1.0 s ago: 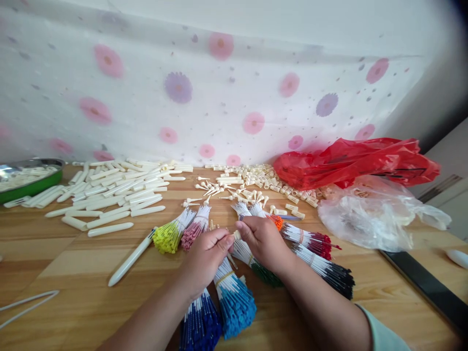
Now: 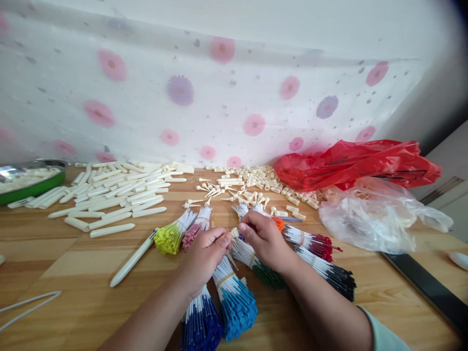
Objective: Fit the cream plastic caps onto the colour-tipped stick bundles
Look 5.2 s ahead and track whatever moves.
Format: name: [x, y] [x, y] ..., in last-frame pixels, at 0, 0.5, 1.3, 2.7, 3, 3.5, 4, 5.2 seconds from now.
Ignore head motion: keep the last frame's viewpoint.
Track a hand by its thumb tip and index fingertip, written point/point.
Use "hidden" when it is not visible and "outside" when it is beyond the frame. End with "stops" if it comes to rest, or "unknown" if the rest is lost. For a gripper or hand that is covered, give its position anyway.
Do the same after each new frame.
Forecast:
cream plastic stem with round cap: hidden hidden hidden [225, 222] [212, 214] [212, 216] [213, 216] [229, 229]
left hand: [232, 232]/[228, 251] [232, 232]/[229, 251] [232, 234]/[223, 253] [227, 227]/[225, 243] [220, 219]/[222, 233] [221, 222]/[219, 234] [222, 222]/[220, 234] [231, 230]/[227, 252]
right hand: [239, 224]/[247, 238] [239, 224]/[247, 238] [238, 225]/[245, 237] [223, 219]/[226, 213] [224, 235]/[221, 231] [218, 245]/[215, 247] [225, 240]/[221, 245] [237, 224]/[242, 232]

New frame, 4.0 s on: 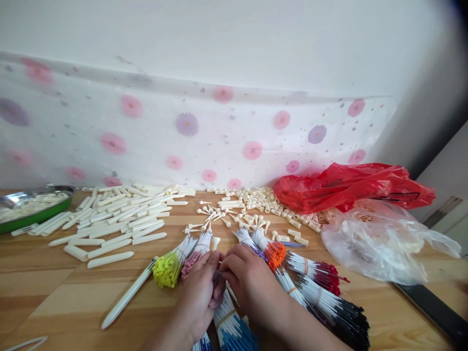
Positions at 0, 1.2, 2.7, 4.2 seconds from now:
cream plastic stem with round cap: [215, 244] [231, 258] stops
left hand: [224, 250]/[222, 263] [233, 260]/[229, 284] [235, 263]/[225, 289] [233, 259]/[225, 285]
right hand: [228, 271]/[223, 275] [239, 252]/[244, 261] [236, 250]/[249, 267] [239, 250]/[246, 263]

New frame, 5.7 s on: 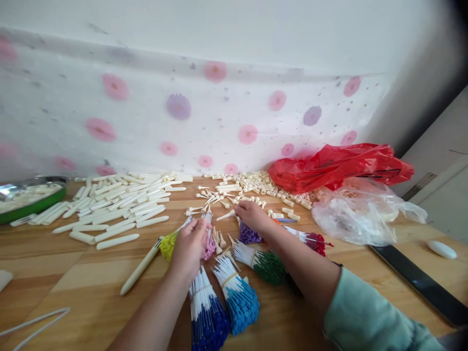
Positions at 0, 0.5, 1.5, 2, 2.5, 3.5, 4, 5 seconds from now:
cream plastic stem with round cap: hidden hidden [228, 249] [223, 227] [237, 235] [236, 237] [237, 237] hidden
right hand: [234, 209]/[237, 219] [217, 229]/[216, 225] [235, 245]/[230, 233] [234, 238]/[228, 238] [243, 232]/[243, 234] [240, 228]/[248, 239] [240, 228]/[248, 240] [224, 202]/[227, 205]

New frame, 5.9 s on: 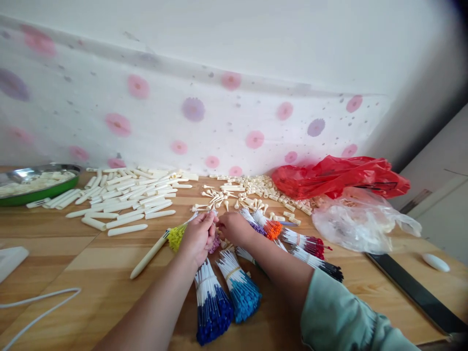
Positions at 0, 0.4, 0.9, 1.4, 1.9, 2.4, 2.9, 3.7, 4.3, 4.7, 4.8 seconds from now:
cream plastic stem with round cap: hidden [227, 217] [229, 218] [230, 227] [237, 225] [240, 225] stops
left hand: [217, 211]/[217, 220] [230, 219]/[228, 231] [235, 221]/[233, 235] [239, 228]/[234, 243] [237, 227]/[233, 247] [238, 227]/[238, 244] [238, 228]/[229, 244] stops
right hand: [221, 227]/[218, 227] [233, 224]/[228, 225] [234, 231]/[231, 229] [244, 221]/[244, 221] [246, 223]/[237, 220] [243, 223]/[245, 222] [242, 220]/[252, 233] [242, 223]/[243, 229] [242, 219]/[249, 231] stops

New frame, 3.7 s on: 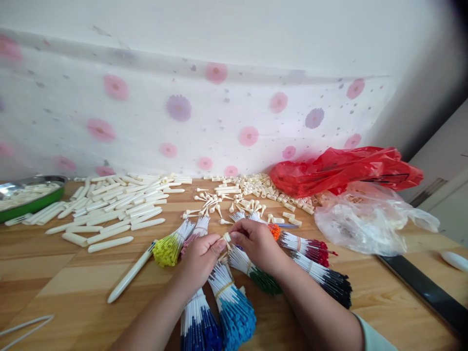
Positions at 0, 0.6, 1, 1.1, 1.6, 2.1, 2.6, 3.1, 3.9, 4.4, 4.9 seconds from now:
cream plastic stem with round cap: [227, 238] [227, 238] [227, 239] [228, 240] [229, 241] [227, 240] [228, 240] [227, 214] hidden hidden hidden
left hand: [225, 238]/[216, 258] [227, 240]/[216, 259] [227, 239]/[217, 258] [228, 240]/[217, 259] [228, 240]/[218, 260] [228, 240]/[219, 258] [228, 240]/[219, 258] [207, 227]/[207, 233] [207, 225]/[207, 232] [218, 234]/[215, 249] [221, 229]/[219, 246]
right hand: [232, 234]/[233, 240] [231, 229]/[240, 243] [231, 231]/[238, 243] [231, 230]/[240, 244] [230, 232]/[239, 245] [230, 232]/[240, 243] [231, 233]/[241, 244] [232, 207]/[236, 219] [222, 234]/[217, 236] [220, 244]/[222, 245] [223, 241]/[222, 244]

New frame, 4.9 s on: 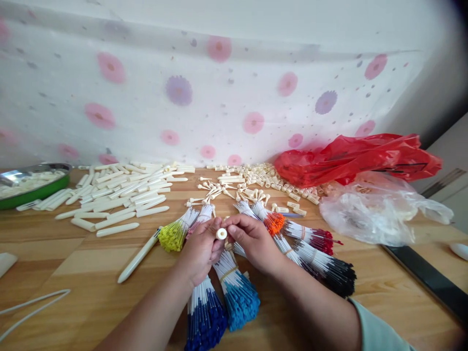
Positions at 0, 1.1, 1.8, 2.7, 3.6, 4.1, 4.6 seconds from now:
cream plastic stem with round cap: [222, 234] [224, 235] [231, 227] stops
left hand: [225, 216]/[222, 233] [223, 215]/[219, 232] [231, 226]/[226, 228] stops
right hand: [228, 228]/[226, 231] [230, 231]/[231, 233] [239, 227]/[236, 230] [236, 223]/[241, 231] [236, 220]/[246, 238] [236, 221]/[241, 234] [236, 221]/[243, 235]

